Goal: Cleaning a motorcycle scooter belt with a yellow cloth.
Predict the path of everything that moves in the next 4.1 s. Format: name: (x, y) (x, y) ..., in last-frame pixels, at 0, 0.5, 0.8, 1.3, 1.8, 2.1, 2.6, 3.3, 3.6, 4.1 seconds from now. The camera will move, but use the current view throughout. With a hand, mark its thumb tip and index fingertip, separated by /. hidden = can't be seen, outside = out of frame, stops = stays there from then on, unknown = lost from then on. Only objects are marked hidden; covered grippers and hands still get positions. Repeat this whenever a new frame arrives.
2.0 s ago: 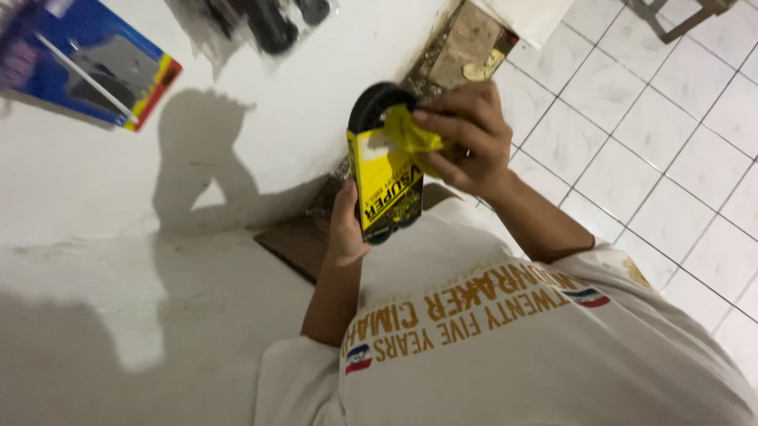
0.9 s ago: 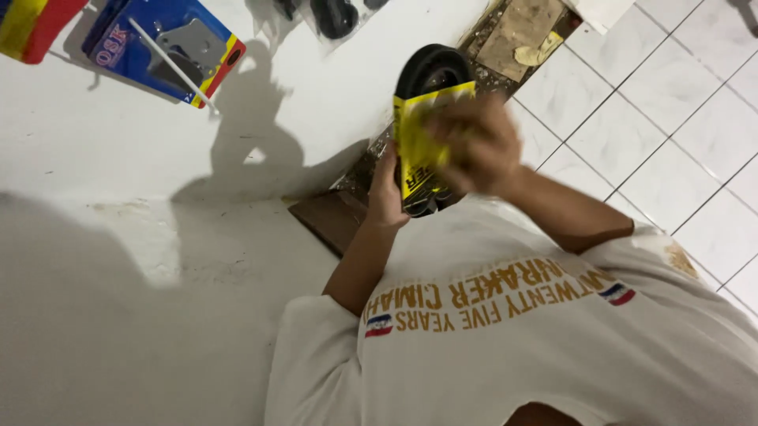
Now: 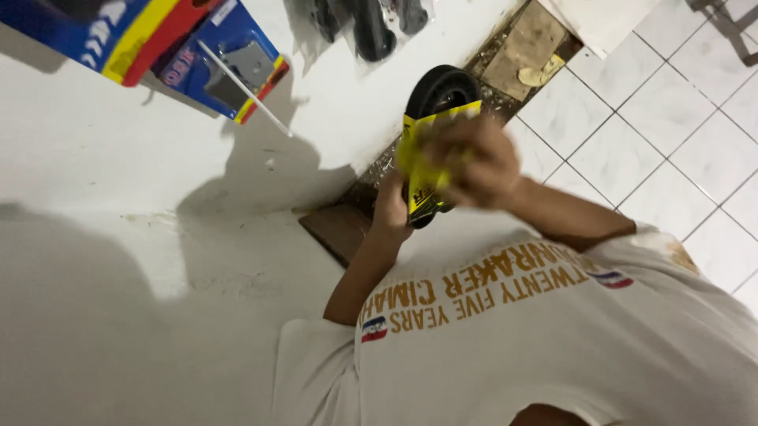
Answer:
black scooter belts in yellow sleeves: (437, 143) (428, 157) (426, 150) (427, 151) (424, 150) (428, 150) (423, 133) (431, 135) (429, 130) (421, 124)
yellow cloth with black trim: (425, 160) (463, 89) (437, 141) (442, 137) (442, 135) (444, 136) (435, 144) (446, 114) (474, 72) (456, 119)
left hand: (432, 202)/(426, 171) (393, 168)/(421, 152) (391, 164)/(421, 151) (390, 163)/(422, 148) (389, 161)/(419, 146) (393, 162)/(424, 149) (382, 153)/(417, 141) (392, 154)/(427, 145) (393, 152)/(423, 138) (380, 151)/(420, 133)
right hand: (428, 184)/(438, 162) (462, 90)/(480, 59) (433, 156)/(441, 119) (439, 151)/(445, 117) (438, 154)/(444, 114) (440, 148)/(445, 113) (430, 167)/(434, 122) (443, 136)/(457, 91) (472, 90)/(493, 49) (458, 139)/(469, 97)

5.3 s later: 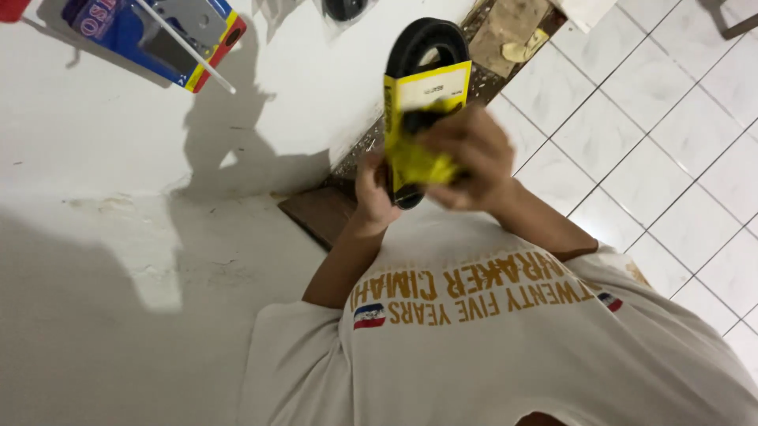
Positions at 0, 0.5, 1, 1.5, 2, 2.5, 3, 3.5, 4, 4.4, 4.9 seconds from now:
black scooter belts in yellow sleeves: (425, 111) (434, 130) (422, 111) (416, 113) (409, 110) (411, 105) (409, 105) (409, 114) (361, 91) (366, 105) (362, 121)
yellow cloth with black trim: (423, 151) (434, 148) (436, 133) (448, 104) (448, 116) (413, 171) (415, 159) (437, 116) (445, 199) (439, 185) (452, 214)
left hand: (377, 147)/(407, 144) (393, 165)/(417, 139) (376, 147)/(405, 132) (377, 147)/(411, 127) (370, 142)/(409, 124) (365, 135)/(407, 124) (361, 136)/(398, 126) (365, 142)/(408, 123) (318, 126)/(363, 87) (324, 140)/(381, 94) (387, 183)/(392, 107)
right hand: (421, 180)/(429, 140) (443, 169)/(455, 133) (428, 168)/(439, 122) (436, 125)/(455, 85) (442, 132)/(462, 98) (411, 182)/(402, 170) (416, 169)/(410, 159) (435, 149)/(435, 119) (453, 210)/(429, 177) (422, 195)/(432, 162) (455, 183)/(449, 178)

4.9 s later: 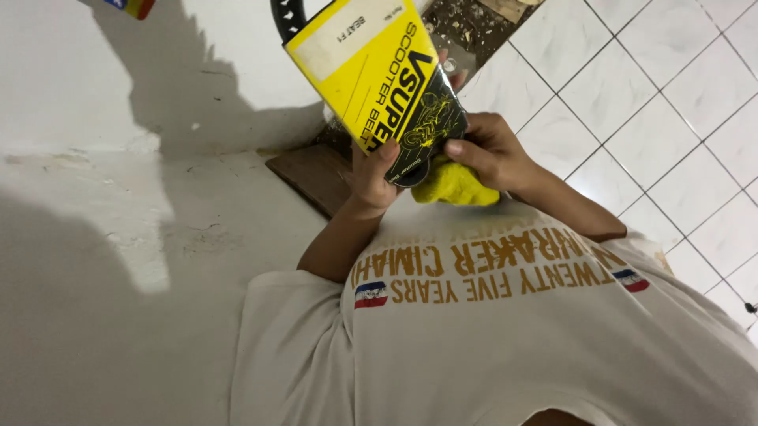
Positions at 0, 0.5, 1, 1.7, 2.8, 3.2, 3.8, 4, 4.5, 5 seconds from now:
black scooter belts in yellow sleeves: (367, 69) (406, 60) (367, 94) (408, 65) (425, 54) (424, 77) (463, 90) (412, 61) (440, 76) (433, 84)
yellow cloth with black trim: (455, 183) (462, 199) (489, 203) (490, 200) (474, 199) (479, 198) (507, 60) (434, 81) (449, 109) (524, 5)
left hand: (394, 145)/(402, 55) (375, 105)/(436, 63) (460, 224)/(452, 112) (470, 191)/(433, 133) (385, 175)/(416, 129) (376, 136)/(413, 123) (406, 137)/(466, 120) (363, 122)/(414, 107) (380, 125)/(419, 111) (388, 127)/(433, 105)
right hand: (461, 149)/(454, 143) (459, 159)/(452, 172) (477, 152)/(470, 171) (490, 156)/(470, 161) (470, 167)/(454, 162) (468, 168)/(463, 168) (504, 96)/(544, 54) (437, 136)/(455, 74) (449, 113)/(470, 67) (498, 55)/outside

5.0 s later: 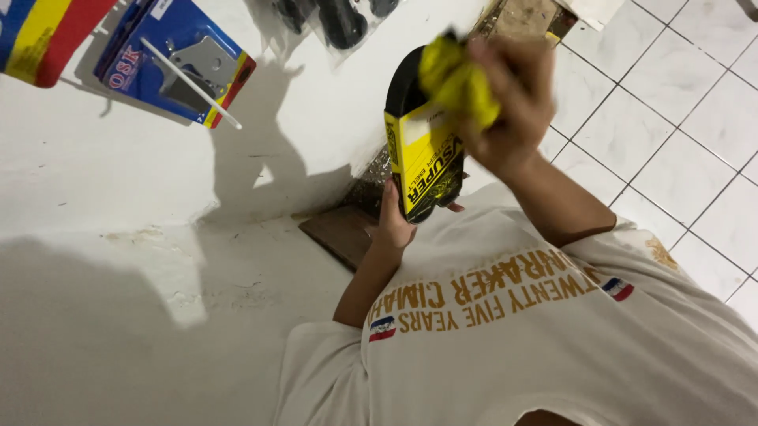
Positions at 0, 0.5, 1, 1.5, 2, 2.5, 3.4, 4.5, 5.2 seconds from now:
black scooter belts in yellow sleeves: (423, 138) (422, 135) (421, 125) (429, 119) (438, 132) (443, 139) (412, 123) (424, 125) (420, 138)
yellow cloth with black trim: (458, 80) (428, 143) (406, 187) (402, 184) (421, 155) (449, 133) (508, 93) (466, 153) (477, 153)
left hand: (389, 179)/(427, 155) (388, 179)/(420, 160) (400, 179)/(416, 166) (402, 183)/(416, 166) (402, 184)/(426, 175) (406, 182)/(430, 175) (378, 166)/(404, 142) (391, 171)/(422, 157) (379, 182)/(406, 161)
right hand: (450, 117)/(466, 76) (417, 150)/(421, 125) (415, 178)/(406, 158) (403, 185)/(387, 179) (411, 166)/(419, 136) (440, 142)/(445, 113) (511, 86)/(542, 66) (469, 144)/(480, 124) (486, 132)/(478, 113)

